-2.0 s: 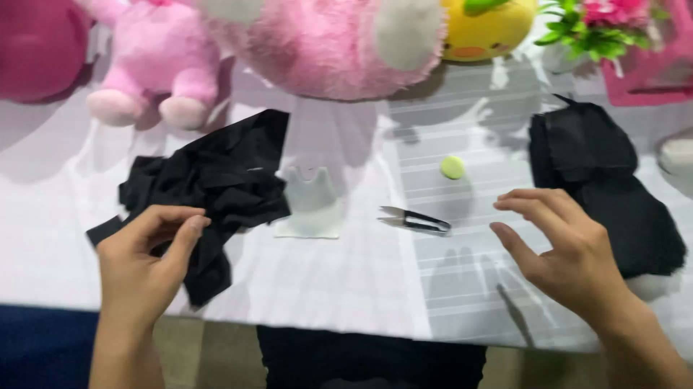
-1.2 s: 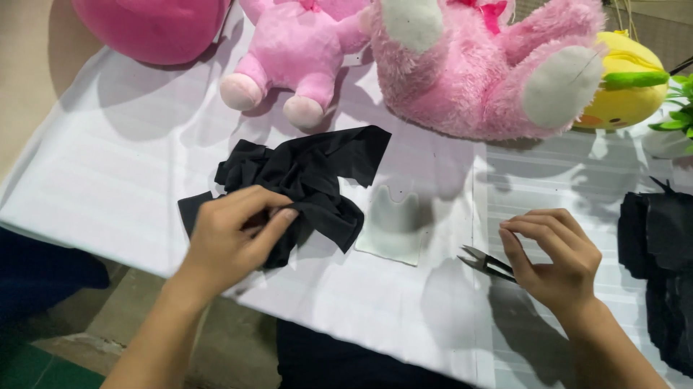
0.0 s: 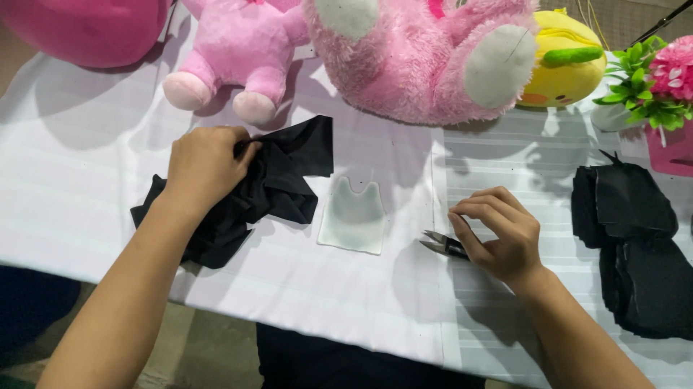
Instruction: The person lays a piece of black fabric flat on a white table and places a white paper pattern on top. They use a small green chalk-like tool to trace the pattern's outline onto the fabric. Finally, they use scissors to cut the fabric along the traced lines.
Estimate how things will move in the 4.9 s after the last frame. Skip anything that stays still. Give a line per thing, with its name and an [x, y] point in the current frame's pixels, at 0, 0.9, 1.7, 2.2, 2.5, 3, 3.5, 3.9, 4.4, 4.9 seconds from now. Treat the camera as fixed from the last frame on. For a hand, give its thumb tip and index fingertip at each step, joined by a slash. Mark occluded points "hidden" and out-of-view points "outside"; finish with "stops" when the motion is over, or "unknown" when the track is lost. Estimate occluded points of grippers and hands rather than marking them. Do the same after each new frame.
long black fabric strip: hidden hidden hidden hidden hidden hidden hidden hidden [322, 231] [296, 222]
short black fabric strip: hidden hidden hidden hidden hidden [234, 168] [356, 175] [486, 242] [447, 194] [444, 217]
crumpled bunch of black fabric scraps: [247, 189] [248, 183] [237, 192] [220, 161] [229, 161] [234, 186] [224, 164] stops
left hand: [254, 147]/[244, 148] [222, 197]/[224, 194] [185, 144]/[190, 118] [164, 122]/[172, 98] [239, 262]/[242, 219] [215, 182]/[217, 169] [339, 192]/[373, 192] [490, 243]/[550, 243] [368, 147]/[378, 156] [260, 212]/[260, 211]
right hand: [450, 210]/[451, 215] [452, 210]/[455, 217] [448, 212]/[453, 221] [448, 211]/[452, 220] [446, 213]/[451, 219] [447, 213]/[451, 221] [440, 224]/[442, 213] [434, 255]/[430, 234] [492, 195]/[469, 229] [466, 211]/[459, 208]

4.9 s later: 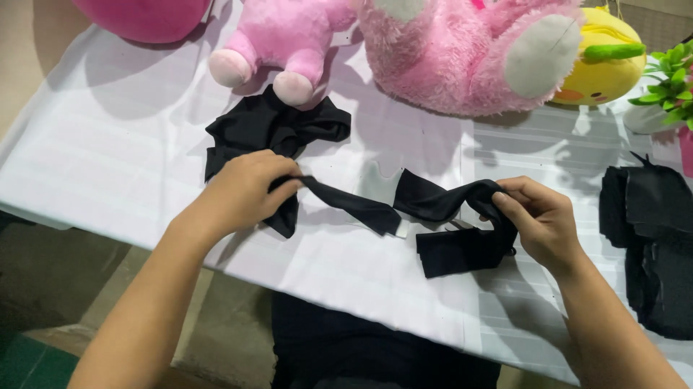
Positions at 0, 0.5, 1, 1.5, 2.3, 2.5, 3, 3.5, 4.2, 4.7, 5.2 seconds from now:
white paper pattern: [379, 193] [379, 193] [379, 193] [379, 193] [383, 201] [399, 208] [427, 219] [434, 205] [434, 197] [413, 198] [452, 234]
black-handled thread snips: [469, 227] [469, 227] [469, 227] [469, 227] [469, 227] [469, 227] [469, 227] [469, 227] [469, 227] [480, 240] [577, 176]
long black fabric strip: [330, 197] [195, 123] [272, 205] [477, 228] [549, 251] [549, 250] [556, 252] [554, 250] [557, 245] [542, 249] [558, 251]
short black fabric strip: [471, 205] [425, 167] [261, 147] [261, 147] hidden hidden hidden hidden hidden hidden hidden
left hand: [296, 185]/[295, 184] [142, 94]/[174, 115] [293, 227]/[306, 216] [397, 262]/[402, 190] [372, 197]/[387, 167] [398, 180]/[413, 173] [427, 191]/[439, 188] [430, 176]/[442, 172] [419, 174]/[432, 172] [396, 176]/[413, 168] [431, 208]/[455, 211]
right hand: [497, 197]/[489, 194] [422, 129]/[418, 125] [297, 154]/[296, 149] [574, 259]/[542, 265] [584, 205]/[573, 205] [586, 201]/[575, 200] [566, 206]/[583, 171] [564, 208]/[589, 168] [519, 237]/[525, 222] [504, 250]/[513, 242] [582, 196]/[592, 202]

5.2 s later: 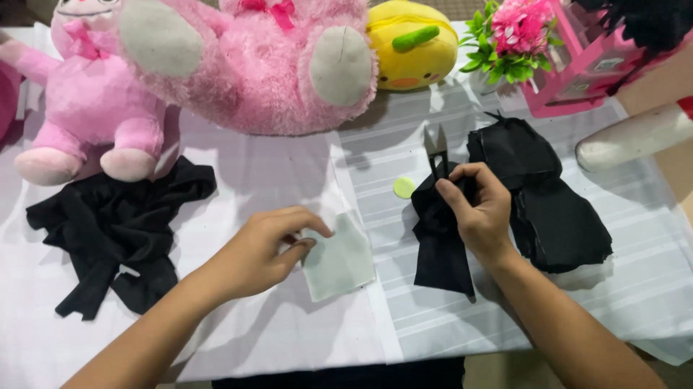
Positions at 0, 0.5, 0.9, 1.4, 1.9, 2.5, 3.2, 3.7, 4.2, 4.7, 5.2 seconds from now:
white paper pattern: [338, 259] [295, 258] [152, 232] [143, 232] stops
black-handled thread snips: [439, 160] [431, 164] [433, 182] [410, 246] [425, 208] [440, 172] [440, 191] [432, 189] [429, 203] [423, 194] [416, 206]
long black fabric strip: [442, 238] [443, 237] [442, 243] [419, 278] [365, 249] [379, 239] [370, 238] [373, 237] [378, 235] [364, 205] [343, 209]
left hand: [304, 244]/[327, 240] [265, 241]/[284, 229] [108, 216]/[135, 209] [349, 285]/[361, 226] [333, 251]/[326, 262] [339, 258]/[342, 256] [337, 233]/[335, 239] [317, 216]/[334, 212] [316, 215]/[331, 209] [316, 204]/[319, 201] [287, 190]/[298, 187]
right hand: [442, 181]/[452, 183] [446, 185]/[442, 164] [448, 196]/[450, 188] [409, 261]/[409, 264] [459, 269]/[427, 241] [429, 173]/[433, 184] [451, 206]/[446, 199] [413, 191]/[410, 183] [402, 208]/[404, 201] [401, 186]/[399, 191] [381, 218]/[392, 200]

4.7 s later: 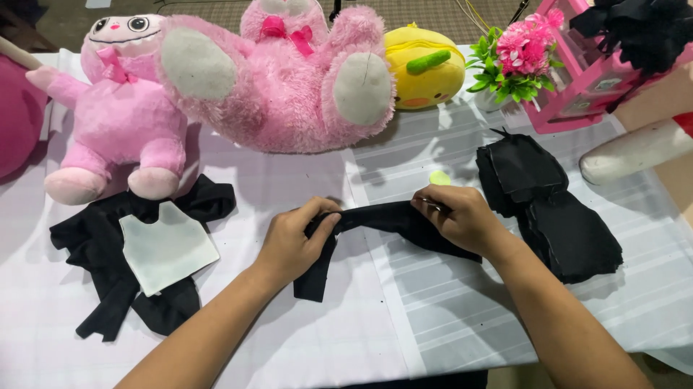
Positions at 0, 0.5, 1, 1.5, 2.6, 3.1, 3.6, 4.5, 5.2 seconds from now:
black-handled thread snips: [437, 205] [432, 217] [448, 201] [454, 197] [521, 244] [530, 226] [516, 270] [468, 254] hidden
long black fabric strip: [381, 217] [361, 221] [373, 212] [382, 217] [366, 265] [386, 223] [382, 274] [374, 264] [360, 284]
left hand: [335, 217]/[338, 214] [308, 204]/[319, 201] [342, 221]/[340, 214] [316, 210]/[320, 210] [231, 272]/[263, 270] [253, 253]/[278, 230] [301, 345]/[297, 331] [272, 300]/[273, 279] [151, 270]/[107, 238]
right hand: [415, 198]/[414, 203] [398, 229]/[409, 211] [422, 198]/[425, 195] [425, 191]/[423, 197] [524, 255]/[491, 246] [527, 220]/[500, 211] [525, 273]/[498, 253] [474, 250]/[440, 234] outside

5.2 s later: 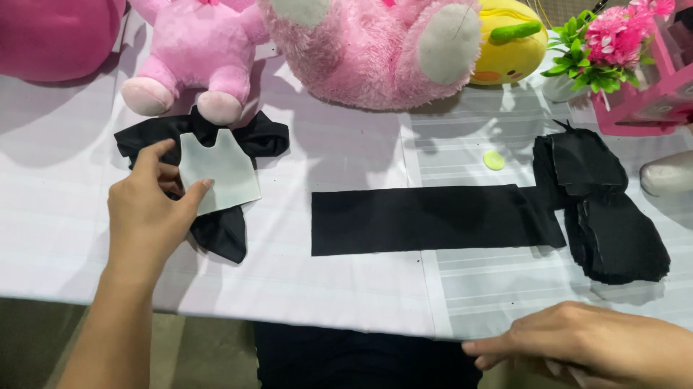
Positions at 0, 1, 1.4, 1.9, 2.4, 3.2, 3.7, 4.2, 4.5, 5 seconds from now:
white paper pattern: [219, 173] [359, 209] [352, 218] [348, 220] [347, 223] [350, 226] [351, 226] [354, 226] [359, 225] [412, 209]
black-handled thread snips: hidden [423, 190] [403, 208] [392, 231] [383, 240] [392, 223] [391, 227] [391, 228] [404, 222] [491, 208]
long black fabric strip: [431, 219] [431, 219] [431, 219] [431, 219] [431, 219] [470, 207] [484, 203] [490, 202] [499, 205] [481, 239]
left hand: [207, 183]/[172, 145] [328, 221]/[329, 196] [315, 249]/[319, 203] [315, 244]/[317, 204] [314, 244]/[316, 207] [316, 214]/[317, 195] [322, 195]/[320, 188] [329, 202]/[332, 193] [337, 208]/[340, 194] [401, 217]/[399, 140]
right hand: [533, 371]/[461, 348] [389, 206]/[388, 186] [386, 212]/[381, 196] [376, 231]/[370, 211] [367, 252]/[362, 214] [379, 227]/[380, 212] [384, 233]/[378, 210] [387, 231]/[381, 196] [380, 223]/[392, 171] [445, 203]/[458, 204]

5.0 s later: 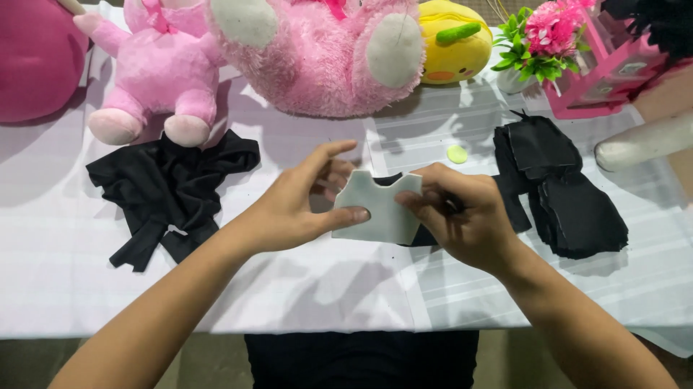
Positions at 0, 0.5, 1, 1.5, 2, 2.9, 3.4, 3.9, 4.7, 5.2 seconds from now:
white paper pattern: [377, 210] [482, 89] [403, 175] [409, 186] [399, 191] [412, 171] [430, 172] [411, 172] [434, 184] [435, 271]
black-handled thread snips: [446, 201] [581, 112] [446, 162] [456, 169] [440, 173] [456, 161] [470, 162] [456, 161] [479, 157] [428, 228]
long black fabric strip: [428, 229] [448, 206] [398, 268] [401, 261] [396, 257] [395, 257] [397, 262] [393, 254] [386, 248] [383, 235]
left hand: [366, 218]/[359, 146] [450, 255]/[441, 262] [314, 371]/[305, 380] [394, 157]/[405, 167] [366, 167]/[367, 155] [386, 245]/[374, 232] [406, 238]/[408, 224] [387, 244]/[379, 172] [365, 200]/[362, 177] [375, 171]/[373, 162]
right hand: [405, 200]/[417, 200] [539, 78]/[539, 100] [426, 158]/[416, 153] [436, 167]/[426, 165] [421, 173]/[410, 184] [434, 156]/[433, 172] [456, 152]/[443, 154] [435, 154]/[423, 151] [450, 158]/[438, 154] [421, 245]/[399, 246]

